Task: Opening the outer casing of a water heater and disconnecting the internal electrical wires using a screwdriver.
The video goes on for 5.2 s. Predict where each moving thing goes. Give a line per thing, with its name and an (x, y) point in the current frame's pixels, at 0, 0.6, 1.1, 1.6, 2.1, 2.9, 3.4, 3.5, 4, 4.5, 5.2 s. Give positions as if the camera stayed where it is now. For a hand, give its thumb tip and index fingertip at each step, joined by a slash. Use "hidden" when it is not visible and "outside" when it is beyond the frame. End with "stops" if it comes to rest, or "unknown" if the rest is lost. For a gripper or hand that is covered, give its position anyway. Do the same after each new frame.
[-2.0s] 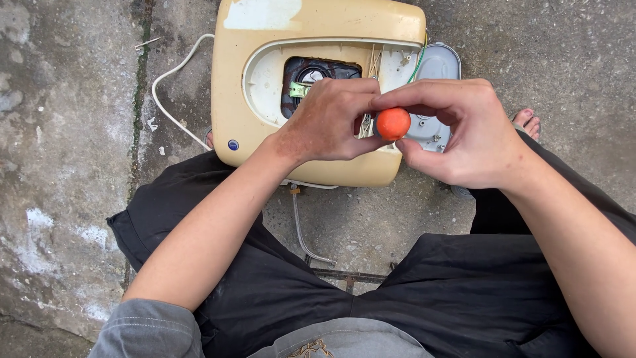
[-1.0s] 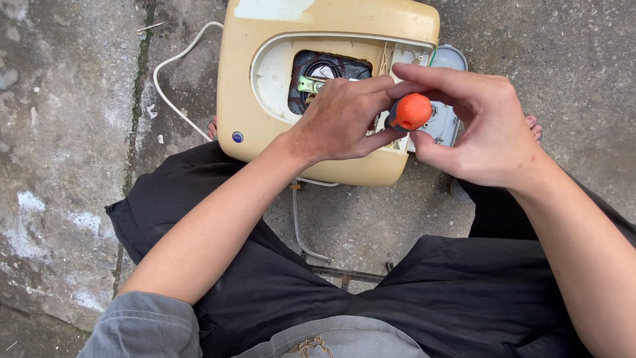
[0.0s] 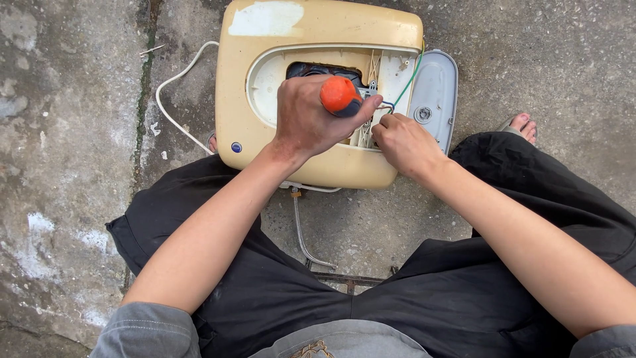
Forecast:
orange and grey screwdriver: (342, 97) (319, 86) (302, 87) (273, 93) (321, 99) (383, 77) (398, 88) (395, 91) (394, 104) (408, 127) (399, 97)
small metal screw: hidden (376, 136) (442, 122) hidden hidden hidden hidden hidden hidden hidden hidden
left hand: (369, 96)/(341, 112) (349, 84)/(324, 100) (341, 80)/(326, 98) (309, 91)/(293, 101) (347, 94)/(319, 106) (392, 99)/(367, 100) (402, 113)/(379, 83) (389, 121)/(381, 89) (376, 126)/(372, 113) (389, 133)/(378, 133) (390, 128)/(374, 133)
right hand: (381, 133)/(383, 135) (386, 141)/(376, 130) (445, 121)/(442, 119) (435, 130)/(434, 129) (456, 137)/(448, 136) (375, 91)/(390, 56) (395, 89)/(411, 83) (396, 93)/(412, 78) (373, 91)/(383, 89) (398, 108)/(415, 125) (375, 75)/(378, 106)

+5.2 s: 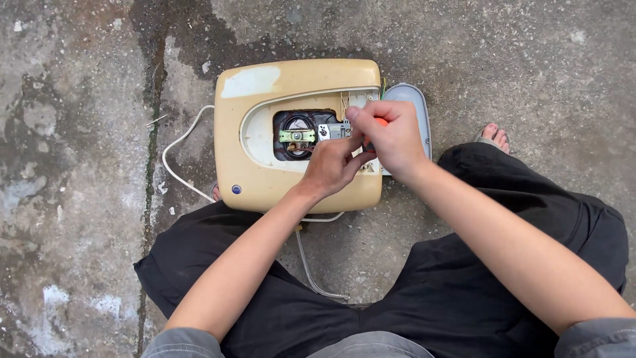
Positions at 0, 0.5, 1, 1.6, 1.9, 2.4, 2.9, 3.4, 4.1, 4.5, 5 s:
orange and grey screwdriver: (376, 129) (376, 142) (377, 151) (372, 137) (379, 147) (372, 135) (366, 147) (376, 128) (375, 143) (371, 136) (365, 150)
left hand: (373, 156)/(360, 161) (374, 157)/(369, 159) (372, 161)/(364, 166) (370, 153)/(374, 142) (375, 159)/(367, 159) (371, 155)/(353, 158) (359, 153)/(355, 161) (376, 156)/(356, 158) (368, 163)/(367, 167) (370, 163)/(373, 158) (369, 162)/(366, 161)
right hand: (351, 114)/(358, 138) (366, 107)/(369, 146) (353, 133)/(377, 159) (371, 99)/(369, 127) (354, 130)/(383, 154) (345, 155)/(372, 160) (336, 174)/(361, 170) (343, 121)/(365, 144) (360, 124)/(364, 157) (357, 141)/(390, 135) (380, 159)/(350, 145)

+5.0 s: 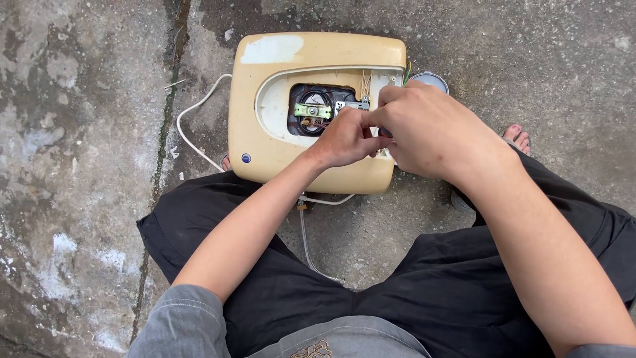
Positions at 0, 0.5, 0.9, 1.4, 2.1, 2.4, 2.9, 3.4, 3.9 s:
orange and grey screwdriver: (386, 131) (388, 124) (392, 106) (393, 110) (391, 113) (396, 124) (385, 125) (382, 120) (376, 125)
left hand: (388, 145)/(385, 144) (387, 145)/(391, 135) (398, 129)/(393, 129) (388, 122)/(399, 116) (387, 121)/(389, 124) (385, 139)/(390, 122) (394, 143)/(387, 125) (384, 141)/(381, 124) (379, 143)/(376, 133)
right hand: (402, 142)/(372, 125) (399, 130)/(395, 118) (386, 119)/(410, 114) (389, 120)/(409, 109) (397, 121)/(409, 125) (402, 143)/(388, 117) (374, 147)/(382, 117) (370, 142)/(374, 116) (385, 143)/(361, 125)

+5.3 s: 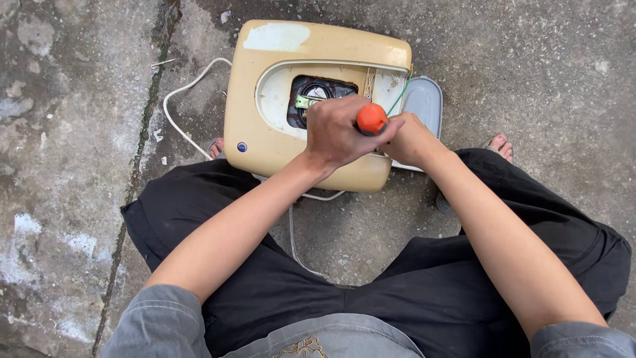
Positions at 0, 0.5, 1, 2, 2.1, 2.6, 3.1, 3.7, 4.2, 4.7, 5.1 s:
orange and grey screwdriver: (371, 119) (280, 70) (305, 84) (294, 98) (291, 102) (294, 113) (294, 94) (300, 104) (299, 101) stops
small black cable clamp: hidden hidden (381, 141) (436, 139) (431, 142) (433, 138) (433, 138) (433, 138) (433, 138) (433, 138) hidden
left hand: (392, 121)/(366, 126) (319, 63)/(292, 78) (329, 88)/(308, 100) (322, 98)/(292, 111) (320, 104)/(302, 113) (319, 112)/(298, 118) (315, 96)/(295, 107) (316, 108)/(292, 113) (313, 106)/(290, 113) stops
right hand: (384, 144)/(387, 147) (377, 145)/(375, 140) (389, 141)/(395, 140) (441, 151)/(440, 150) (434, 155)/(436, 157) (447, 150)/(443, 153) (456, 139)/(466, 141) (391, 164)/(402, 145) (389, 143)/(388, 148) (385, 155)/(392, 150) (388, 152)/(398, 145)

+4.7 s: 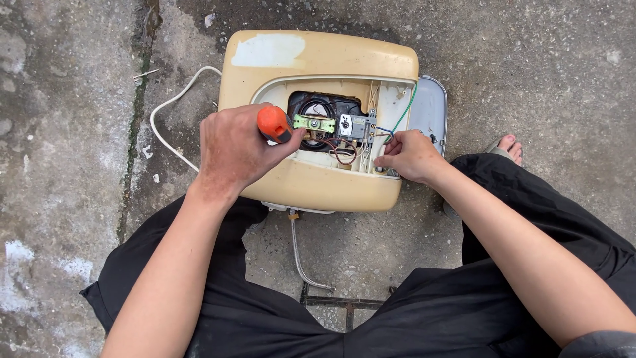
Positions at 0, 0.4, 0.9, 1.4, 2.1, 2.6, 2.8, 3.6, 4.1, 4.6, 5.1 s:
orange and grey screwdriver: (275, 124) (275, 124) (281, 123) (263, 88) (339, 104) (345, 102) (352, 114) (366, 112) (366, 94) (366, 76) (379, 87)
left hand: (293, 130)/(268, 142) (291, 129)/(266, 138) (298, 128)/(271, 136) (297, 94)/(285, 100) (362, 118)/(344, 119) (367, 115)/(347, 117) (367, 125)/(351, 123) (370, 132)/(372, 109) (376, 143)/(374, 137) (373, 115)/(345, 110) (373, 121)/(379, 90)
right hand: (380, 164)/(387, 157) (383, 161)/(393, 152) (394, 144)/(400, 132) (396, 146)/(394, 140) (407, 149)/(403, 135) (411, 142)/(406, 131) (397, 110)/(390, 93) (368, 98)/(361, 101) (382, 85)/(388, 137) (348, 89)/(379, 69) (360, 101)/(374, 67)

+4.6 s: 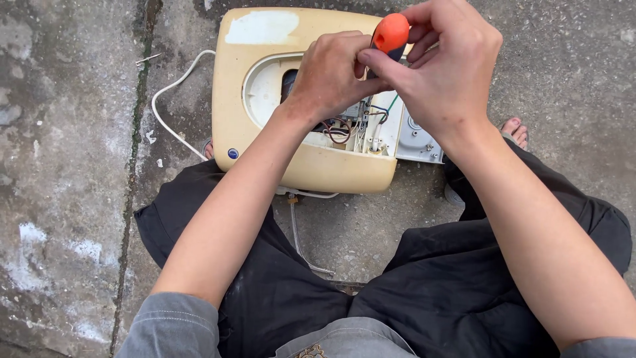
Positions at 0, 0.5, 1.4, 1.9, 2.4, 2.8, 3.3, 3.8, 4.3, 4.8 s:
orange and grey screwdriver: (388, 40) (399, 50) (409, 43) (401, 57) (398, 61) (400, 51) (400, 55) (403, 58) (399, 60) (398, 62)
left hand: (392, 83)/(366, 77) (392, 87)/(399, 55) (400, 81)/(412, 45) (399, 88)/(413, 44) (390, 88)/(414, 47) (400, 87)/(406, 50) (400, 90)/(409, 48) (392, 96)/(410, 45) (389, 97)/(408, 53) (385, 94)/(394, 69)
right hand: (370, 51)/(400, 28) (381, 61)/(396, 25) (413, 59)/(404, 5) (420, 71)/(392, 22) (408, 75)/(391, 29) (392, 57)/(401, 18) (399, 65)/(400, 19) (401, 73)/(402, 21) (404, 78)/(396, 27) (405, 86)/(390, 18)

